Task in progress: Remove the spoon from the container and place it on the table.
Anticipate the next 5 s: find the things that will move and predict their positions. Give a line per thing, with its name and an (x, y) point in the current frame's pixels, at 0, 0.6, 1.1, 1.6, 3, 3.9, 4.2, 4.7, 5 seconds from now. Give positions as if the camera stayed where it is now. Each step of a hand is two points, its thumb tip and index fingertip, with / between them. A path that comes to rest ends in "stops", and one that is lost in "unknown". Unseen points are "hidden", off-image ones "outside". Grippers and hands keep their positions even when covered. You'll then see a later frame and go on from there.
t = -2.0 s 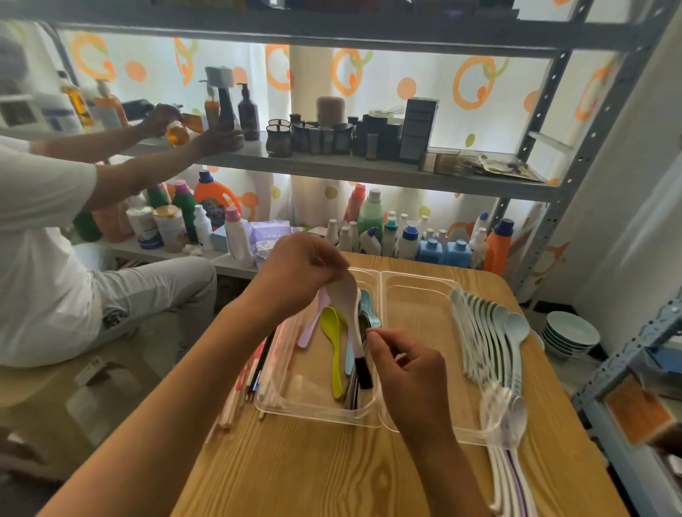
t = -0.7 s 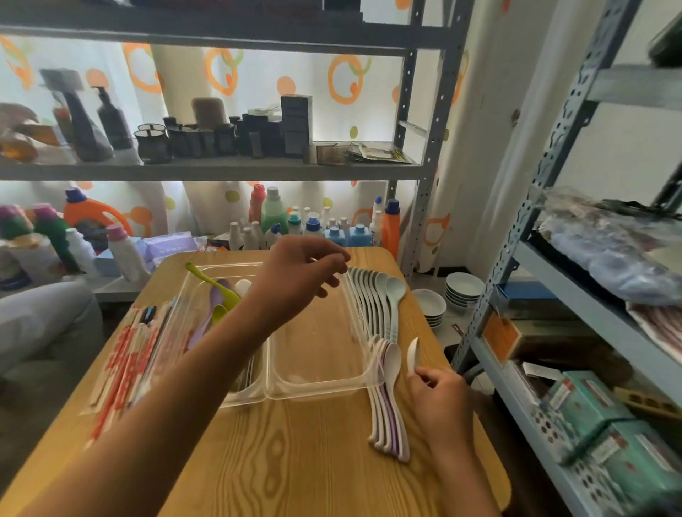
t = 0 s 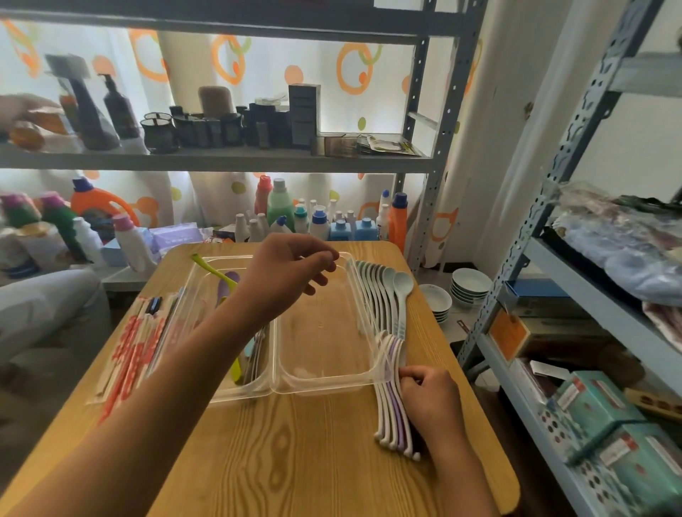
green plastic spoon: (235, 368) (235, 368) (235, 368) (234, 340) (410, 339) (407, 393) (411, 404) stops
left hand: (329, 252)/(338, 251) (273, 255)/(285, 256) (215, 285)/(226, 281) (222, 294)/(230, 284) (339, 269)/(341, 285) (334, 277)/(332, 293) (322, 280)/(321, 296) (230, 288)/(243, 274) (227, 291)/(242, 283)
right hand: (407, 374)/(397, 364) (359, 329)/(344, 319) (257, 303)/(250, 284) (269, 311)/(262, 302) (402, 347)/(408, 338) (417, 375)/(410, 365) (415, 357)/(407, 345) (295, 309)/(285, 297) (291, 306)/(281, 295)

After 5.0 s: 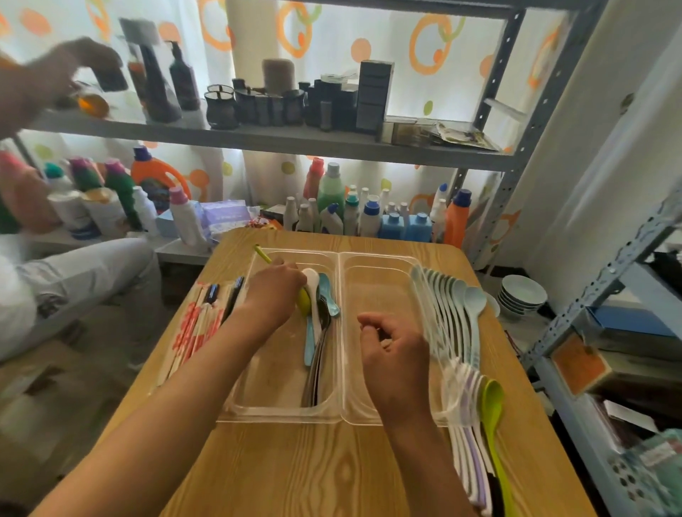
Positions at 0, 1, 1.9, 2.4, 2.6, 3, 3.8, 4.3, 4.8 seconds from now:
green plastic spoon: (283, 275) (361, 323) (508, 428) (493, 448) stops
white plastic spoon: (313, 301) (313, 301) (313, 301) (313, 301) (313, 301) (314, 299) (314, 295) (313, 294) (314, 270)
left hand: (288, 289)/(303, 282) (356, 295)/(358, 304) (419, 350)/(425, 354) (387, 340)/(399, 343) (379, 331)/(391, 334) (329, 322)/(341, 326) (325, 307)/(317, 310) (323, 312)/(315, 318) (321, 282)/(321, 287)
right hand: (368, 324)/(358, 310) (360, 357)/(366, 333) (503, 433)/(503, 435) (499, 428)/(490, 449) (506, 425)/(498, 449) (448, 353)/(438, 351) (362, 319)/(353, 325) (357, 332)/(348, 340) (372, 326)/(362, 326)

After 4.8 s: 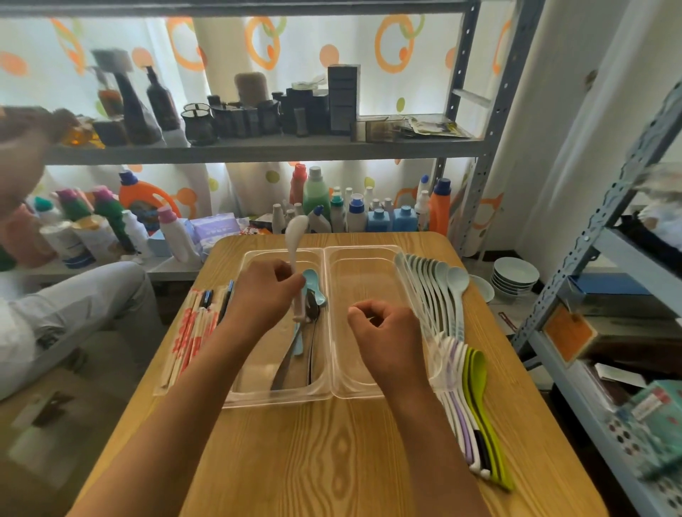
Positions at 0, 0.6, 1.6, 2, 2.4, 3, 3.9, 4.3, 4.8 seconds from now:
white plastic spoon: (295, 264) (418, 345) (483, 408) stops
blue plastic spoon: (315, 289) (315, 289) (315, 289) (315, 289) (315, 289) (313, 288) (348, 296) (431, 350) (504, 389)
left hand: (303, 274)/(303, 279) (422, 364)/(426, 372) (400, 339)/(410, 341) (397, 340)/(407, 342) (358, 332)/(366, 331) (321, 284)/(313, 309) (339, 345)/(333, 350) (428, 416)/(421, 422) (429, 369)/(439, 367)
right hand: (352, 308)/(343, 309) (422, 330)/(423, 315) (481, 384)/(474, 377) (495, 386)/(486, 378) (456, 336)/(447, 328) (361, 297)/(356, 289) (349, 287)/(359, 271) (424, 339)/(429, 323) (502, 397)/(496, 399)

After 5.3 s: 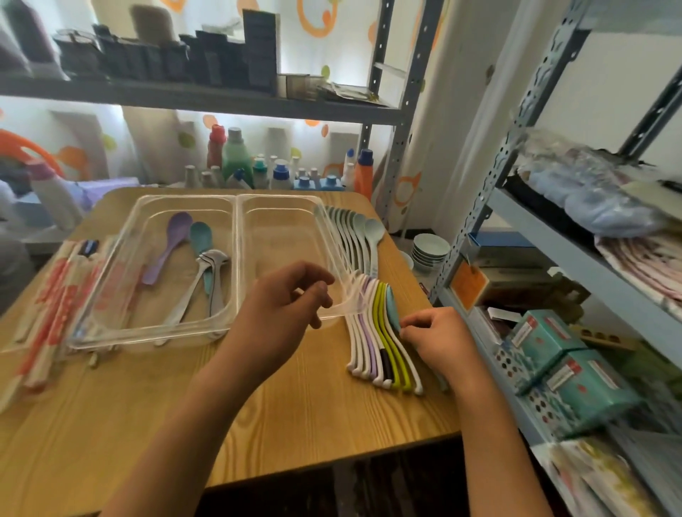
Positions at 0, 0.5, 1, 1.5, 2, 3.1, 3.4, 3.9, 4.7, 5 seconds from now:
purple plastic spoon: (167, 247) (167, 247) (167, 247) (171, 226) (183, 236) (375, 233) (429, 275) (411, 309) (412, 344) (411, 342)
left hand: (326, 283)/(338, 278) (320, 274)/(332, 268) (222, 238)/(233, 241) (177, 195)/(168, 228) (185, 213)/(177, 238) (371, 229)/(372, 230) (387, 211)/(397, 213) (355, 200)/(367, 204) (320, 201)/(330, 205) (238, 214)/(246, 218)
right hand: (402, 326)/(396, 317) (402, 319)/(397, 312) (330, 267)/(322, 261) (248, 248)/(239, 243) (254, 246)/(246, 241) (381, 205)/(388, 205) (427, 280)/(422, 284) (407, 301)/(408, 334) (411, 306)/(406, 323) (349, 258)/(337, 254)

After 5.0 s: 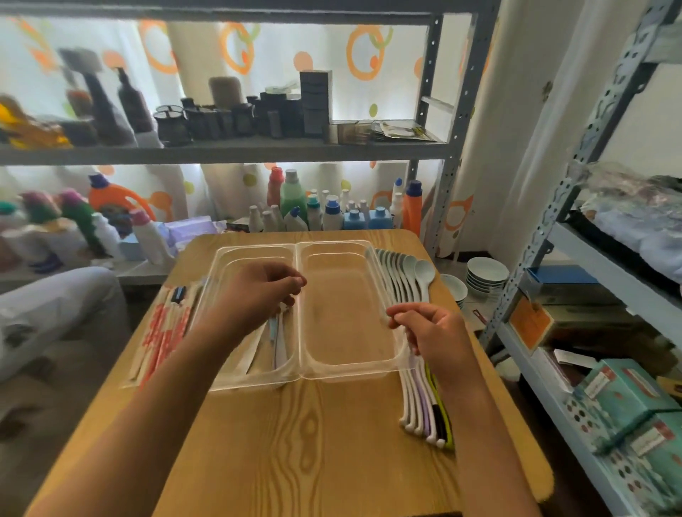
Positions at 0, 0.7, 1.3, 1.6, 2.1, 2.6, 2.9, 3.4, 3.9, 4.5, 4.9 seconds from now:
blue plastic spoon: (270, 295) (269, 298) (244, 266) (250, 248) (343, 276) (501, 368) (478, 379) (472, 397) (466, 395) (459, 392) (459, 392)
round metal soup spoon: (254, 343) (254, 343) (254, 343) (254, 343) (254, 343) (254, 343) (254, 343) (254, 343) (254, 343) (249, 317) (251, 310)
left hand: (300, 278)/(307, 281) (262, 275)/(259, 288) (242, 240)/(243, 246) (239, 222)/(240, 226) (337, 257)/(336, 270) (440, 292)/(445, 299) (441, 291)/(448, 294) (428, 293)/(432, 294) (383, 287)/(389, 288) (250, 317)/(250, 319) (243, 317)/(250, 314)
right hand: (400, 317)/(388, 314) (314, 302)/(302, 299) (291, 309)/(278, 306) (258, 285)/(264, 269) (332, 292)/(336, 272) (492, 376)/(492, 387) (474, 385)/(469, 395) (473, 379)/(460, 378) (435, 333)/(427, 325) (304, 303)/(297, 298) (298, 302)/(290, 298)

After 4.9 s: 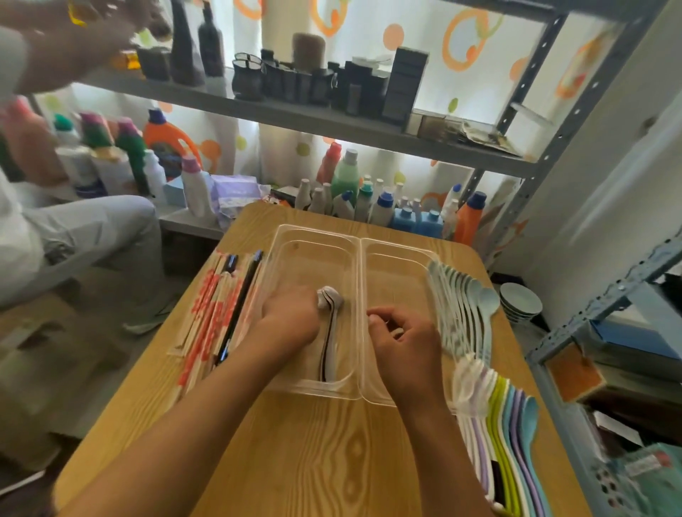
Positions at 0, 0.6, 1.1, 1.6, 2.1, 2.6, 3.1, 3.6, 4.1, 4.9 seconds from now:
round metal soup spoon: (315, 307) (337, 308) (362, 439) (359, 483) stops
oval metal spoon: (329, 335) (329, 335) (329, 335) (329, 335) (329, 335) (329, 335) (340, 323) (343, 248) (433, 369) (361, 468)
left hand: (303, 311)/(308, 307) (326, 303)/(337, 304) (350, 435)/(368, 427) (346, 464)/(361, 458) (352, 463)/(368, 444) (333, 325)/(328, 321) (337, 333)/(330, 329) (339, 254)/(341, 253) (399, 362)/(408, 356) (353, 456)/(366, 447)
right hand: (373, 315)/(365, 308) (409, 310)/(403, 301) (431, 400)/(424, 399) (418, 438)/(416, 421) (433, 415)/(429, 405) (435, 350)/(430, 344) (432, 375)/(425, 370) (444, 375)/(439, 373) (513, 379)/(473, 368) (416, 450)/(417, 440)

